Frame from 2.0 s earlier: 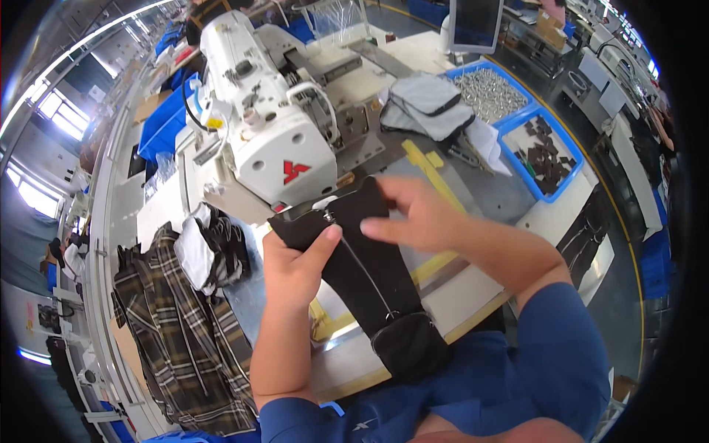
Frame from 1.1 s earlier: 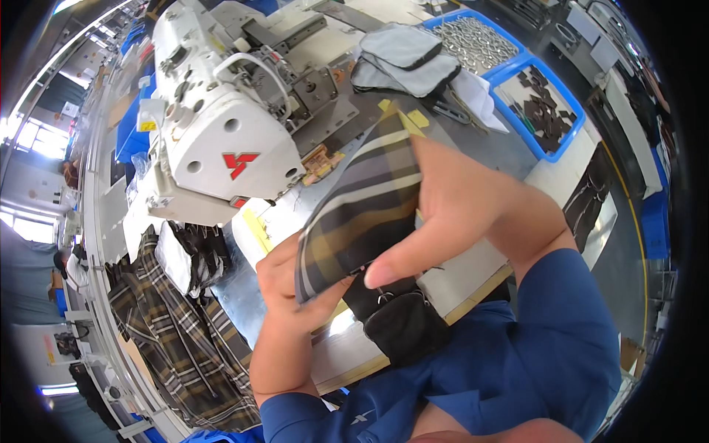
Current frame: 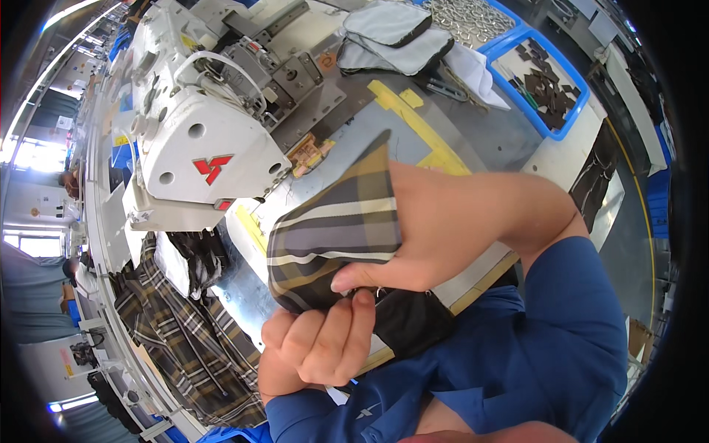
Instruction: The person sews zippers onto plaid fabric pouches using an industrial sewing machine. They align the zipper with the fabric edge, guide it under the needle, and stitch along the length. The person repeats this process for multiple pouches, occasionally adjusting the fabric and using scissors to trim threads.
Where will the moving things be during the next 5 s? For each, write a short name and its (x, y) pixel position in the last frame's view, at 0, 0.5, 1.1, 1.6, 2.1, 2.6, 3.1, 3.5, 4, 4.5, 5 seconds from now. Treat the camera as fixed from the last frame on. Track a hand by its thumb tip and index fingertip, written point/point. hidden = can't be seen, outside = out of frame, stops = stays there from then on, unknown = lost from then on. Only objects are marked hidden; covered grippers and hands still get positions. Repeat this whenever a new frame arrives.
black zippered bag panel with plaid lining: (360, 264) (359, 264) (358, 253) (357, 256) (351, 271) (357, 301) (357, 306) (344, 298) (332, 312) (335, 310) (333, 317)
left hand: (356, 290)/(364, 295) (339, 270)/(338, 266) (333, 285)/(350, 289) (347, 296)/(359, 298) (328, 288)/(337, 297) (332, 310)/(341, 327) (337, 310)/(332, 325) (342, 314)/(329, 319) (317, 343)/(303, 329) (315, 321)/(314, 316) (322, 350)/(317, 337)
right hand: (347, 272)/(309, 238) (335, 255)/(315, 226) (339, 270)/(311, 242) (347, 279)/(318, 252) (341, 258)/(297, 147) (354, 251)/(336, 256) (360, 286)/(341, 281) (365, 290)/(356, 278) (378, 318)/(360, 310) (376, 321)/(361, 309) (378, 334)/(365, 323)

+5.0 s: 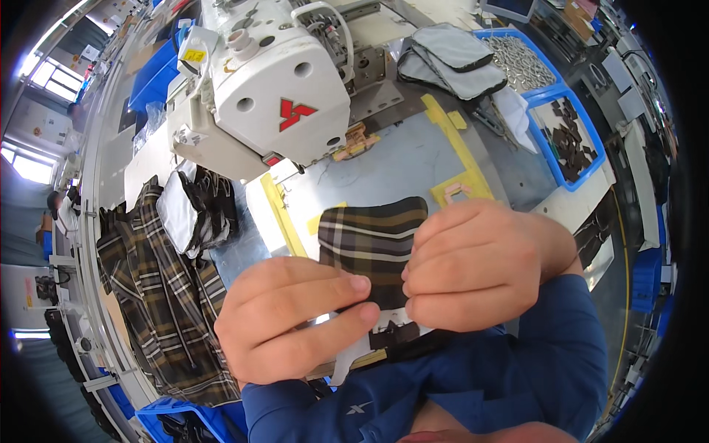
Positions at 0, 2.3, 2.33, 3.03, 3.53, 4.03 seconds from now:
black zippered bag panel with plaid lining: (385, 290) (406, 277) (407, 277) (387, 260) (397, 247) (400, 241)
left hand: (364, 324)/(371, 307) (390, 249)/(385, 230) (391, 247)/(386, 229) (352, 177)/(346, 170) (366, 203)/(335, 180) (391, 229)/(361, 166)
right hand: (424, 313)/(416, 300) (407, 244)/(407, 231) (407, 243)/(408, 230) (370, 189)/(368, 182) (379, 166)/(393, 163) (379, 164)/(393, 160)

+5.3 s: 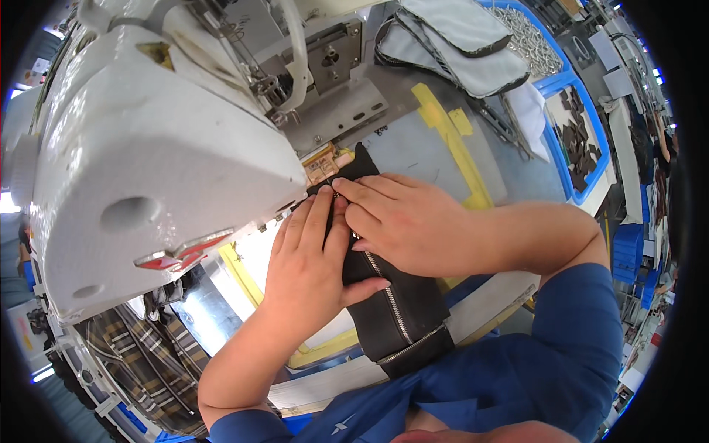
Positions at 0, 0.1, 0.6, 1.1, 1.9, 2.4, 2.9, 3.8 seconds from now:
black zippered bag panel with plaid lining: (385, 282) (385, 283) (391, 284) (374, 275) (372, 276) (383, 271) (392, 276) (388, 279)
small dark fabric tab: hidden hidden hidden hidden (548, 125) (529, 108) (337, 186) (332, 190)
left hand: (375, 282)/(342, 203) (376, 281)/(341, 202) (377, 281)/(342, 199) (360, 277)/(331, 198) (360, 275)/(329, 198) (379, 275)/(343, 198) (387, 276)/(357, 213) (382, 272)/(346, 212)
right hand: (364, 241)/(353, 208) (366, 241)/(353, 207) (367, 249)/(357, 211) (562, 113)/(560, 109) (549, 135)/(544, 119) (544, 114)/(534, 100) (364, 192)/(349, 186) (361, 202)/(350, 193)

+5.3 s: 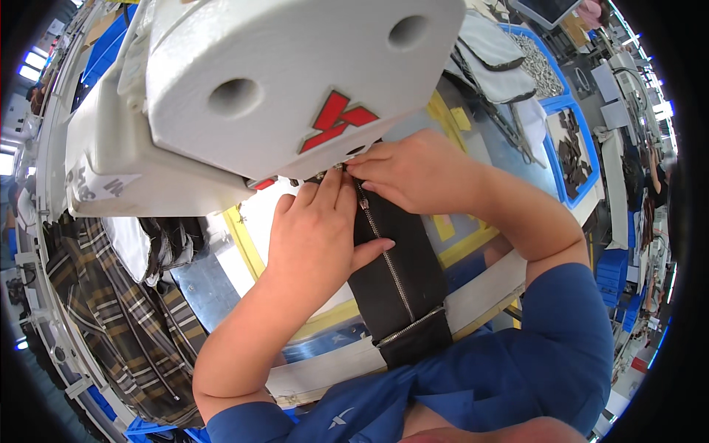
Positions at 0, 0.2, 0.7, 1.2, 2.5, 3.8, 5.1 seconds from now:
black zippered bag panel with plaid lining: (390, 266) (385, 267) (382, 267) (385, 249) (405, 256) (410, 258) (391, 264)
left hand: (381, 247)/(340, 179) (377, 249)/(335, 181) (362, 249)/(332, 182) (373, 235)/(350, 182) (389, 243)/(376, 190) (395, 254)/(370, 178) (358, 235)/(334, 178)
right hand: (374, 187)/(356, 173) (367, 192)/(350, 173) (356, 202)/(340, 178) (517, 65)/(511, 62) (403, 170)/(398, 159) (391, 165)/(381, 154) (361, 171)/(348, 158)

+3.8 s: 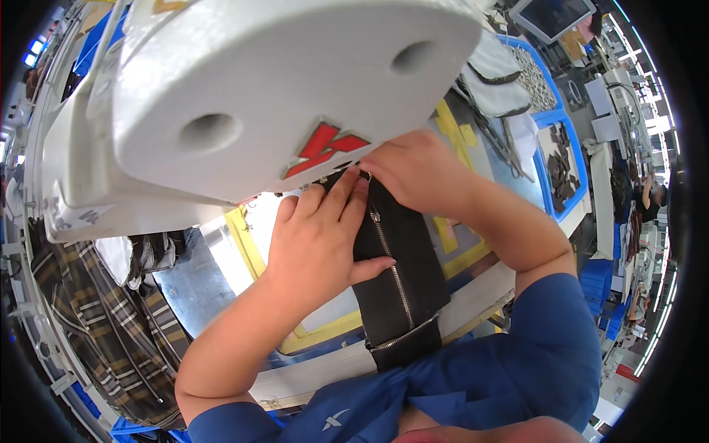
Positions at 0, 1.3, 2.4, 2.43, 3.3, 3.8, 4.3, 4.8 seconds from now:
black zippered bag panel with plaid lining: (394, 269) (376, 277) stops
metal D-ring: (366, 175) hidden hidden hidden hidden hidden hidden (324, 172)
left hand: (380, 264)/(358, 187) (343, 244)/(321, 186) (356, 243)/(326, 179) (357, 242)/(326, 179) (365, 257)/(320, 179) (360, 260)/(317, 173) (360, 262)/(316, 175) (347, 279)/(305, 178)
right hand: (379, 175)/(370, 163) (349, 180)/(336, 165) (349, 188)/(335, 166) (348, 191)/(336, 166) (348, 222)/(339, 172) (344, 220)/(340, 170) (345, 223)/(335, 173) (357, 259)/(365, 250)

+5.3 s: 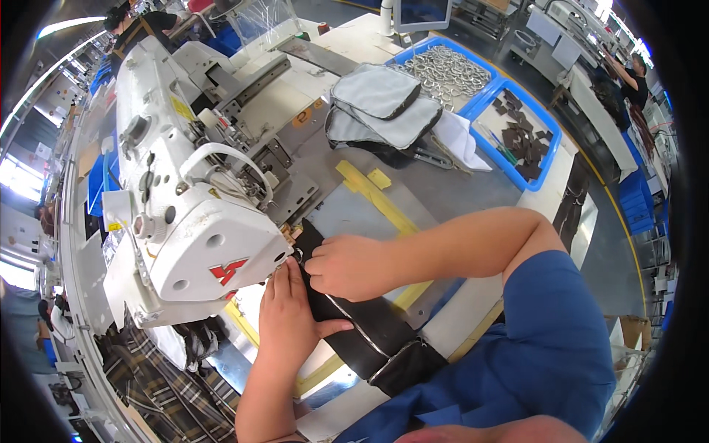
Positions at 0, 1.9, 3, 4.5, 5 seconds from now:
gray-lined zippered pocket piece: (377, 91) (322, 312) (325, 314) (322, 286) (318, 287)
left hand: (346, 329)/(287, 259) (300, 304)/(291, 293) (313, 307)/(305, 301) (277, 264)/(266, 256) (269, 261)/(257, 250)
right hand: (334, 288)/(336, 283) (336, 286)/(326, 282) (321, 302)/(321, 293) (304, 241)/(315, 231) (292, 242)/(304, 229)

